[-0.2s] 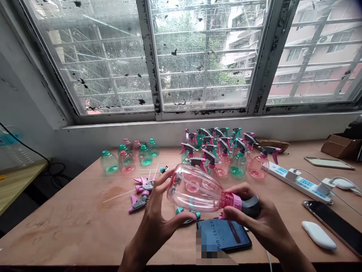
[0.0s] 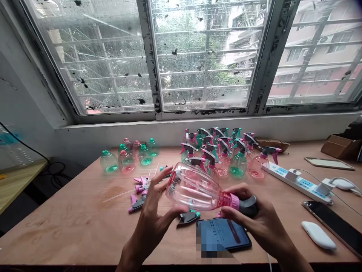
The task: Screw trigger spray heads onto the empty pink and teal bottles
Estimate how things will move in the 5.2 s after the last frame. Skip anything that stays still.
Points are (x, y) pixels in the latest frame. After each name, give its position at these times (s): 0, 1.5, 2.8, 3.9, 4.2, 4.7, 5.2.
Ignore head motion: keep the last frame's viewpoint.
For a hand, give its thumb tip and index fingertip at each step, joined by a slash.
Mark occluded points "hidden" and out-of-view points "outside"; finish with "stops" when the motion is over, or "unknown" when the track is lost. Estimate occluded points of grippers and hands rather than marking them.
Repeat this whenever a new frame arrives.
left hand: (185, 206)/(176, 179) (179, 198)/(175, 176) (184, 211)/(175, 180) (187, 204)/(175, 177) (189, 209)/(176, 181) (185, 202)/(173, 175) (185, 205)/(171, 179)
right hand: (219, 208)/(224, 200) (215, 202)/(221, 199) (215, 205)/(219, 200) (217, 201)/(220, 199) (216, 202)/(220, 199) (220, 201)/(220, 199) (220, 202)/(221, 199)

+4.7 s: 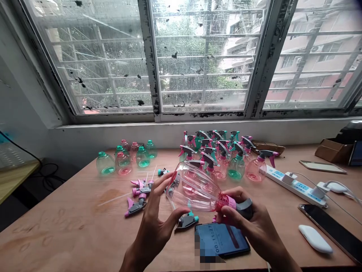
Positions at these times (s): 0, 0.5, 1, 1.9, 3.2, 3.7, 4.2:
pink spray bottle with trigger head: (200, 193) (199, 193) (203, 194) (201, 199) (193, 203) (203, 202) (234, 185)
left hand: (184, 205)/(173, 178) (185, 208)/(170, 182) (184, 208)/(176, 182) (183, 215)/(174, 190) (168, 199)/(170, 174) (187, 222)/(179, 176) (159, 178)/(156, 167)
right hand: (220, 204)/(220, 202) (221, 205)/(221, 202) (223, 202)/(224, 203) (225, 204)/(224, 211) (205, 215)/(208, 207) (225, 217)/(222, 205) (239, 178)/(247, 177)

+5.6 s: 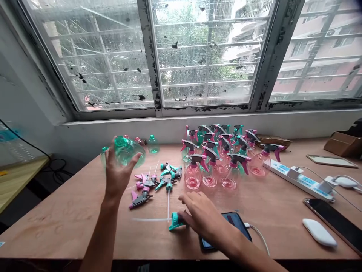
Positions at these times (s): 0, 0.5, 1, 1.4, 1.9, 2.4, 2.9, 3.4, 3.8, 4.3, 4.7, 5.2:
translucent teal bottle: (128, 152) (98, 181) (162, 183) (169, 184) (189, 192) (186, 187) (185, 186) (187, 187) stops
teal and grey trigger spray head: (181, 220) (193, 203) (260, 220) (250, 212) (240, 213) (238, 210) (236, 212) (240, 209) (237, 209) (240, 208) stops
left hand: (140, 152)/(118, 139) (119, 193)/(87, 163) (167, 193)/(152, 167) (176, 197)/(163, 169) (195, 220)/(162, 174) (177, 207)/(159, 175) (178, 203)/(165, 171) (182, 202)/(168, 173) (185, 208)/(166, 173) (184, 209)/(168, 172) (185, 208)/(168, 177) (185, 214)/(168, 177)
right hand: (179, 215)/(179, 209) (189, 209)/(190, 214) (254, 222)/(250, 229) (242, 217)/(244, 226) (215, 209)/(216, 200) (212, 209)/(217, 200) (212, 209)/(216, 198) (214, 206)/(221, 197) (214, 206)/(218, 198) (217, 205)/(222, 196) (219, 203)/(221, 195) (218, 206)/(222, 197)

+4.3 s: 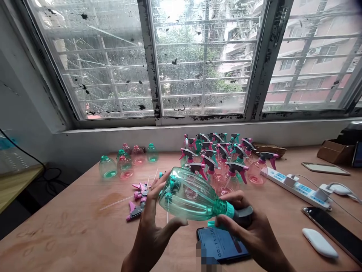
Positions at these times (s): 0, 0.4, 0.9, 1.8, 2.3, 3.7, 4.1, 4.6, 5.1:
left hand: (185, 217)/(169, 180) (186, 217)/(170, 185) (186, 222)/(170, 185) (184, 219)/(170, 186) (190, 219)/(171, 177) (181, 210)/(170, 182) (184, 214)/(170, 183) (182, 214)/(170, 185) (180, 211)/(172, 184)

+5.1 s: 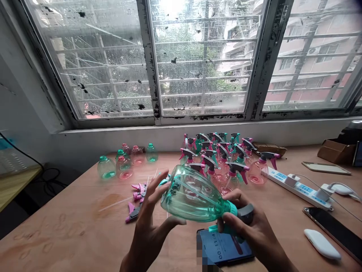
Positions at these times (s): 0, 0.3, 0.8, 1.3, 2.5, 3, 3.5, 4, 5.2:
translucent teal bottle: (192, 196) (193, 196) (192, 196) (196, 197) (193, 196) (191, 198) (190, 209) (189, 213) (193, 207)
left hand: (180, 213)/(172, 186) (189, 218)/(173, 183) (188, 219)/(173, 185) (187, 216)/(174, 188) (184, 222)/(171, 186) (178, 216)/(167, 179) (181, 235)/(164, 179) (183, 235)/(165, 180) (193, 236)/(167, 177)
right hand: (222, 211)/(224, 205) (222, 209)/(225, 204) (221, 211)/(224, 205) (227, 206)/(227, 203) (223, 212)/(224, 206) (223, 212)/(222, 208) (221, 217)/(220, 211) (220, 224)/(220, 215) (223, 219)/(223, 210)

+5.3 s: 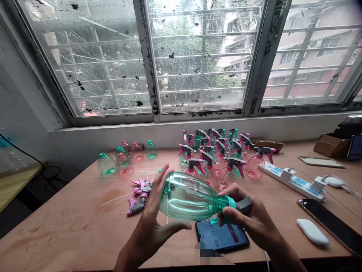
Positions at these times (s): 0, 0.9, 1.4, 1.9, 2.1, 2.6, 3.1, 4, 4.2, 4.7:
left hand: (189, 220)/(168, 172) (189, 224)/(169, 172) (186, 221)/(169, 174) (179, 211)/(167, 175) (190, 226)/(163, 171) (192, 229)/(165, 171) (192, 235)/(168, 173) (195, 235)/(168, 172) (182, 214)/(164, 177) (190, 223)/(166, 173)
right hand: (219, 208)/(219, 202) (219, 205)/(219, 200) (218, 204)/(218, 201) (218, 205)/(218, 203) (214, 208)/(216, 203) (215, 205)/(217, 202) (217, 205)/(218, 200) (221, 200)/(220, 197) stops

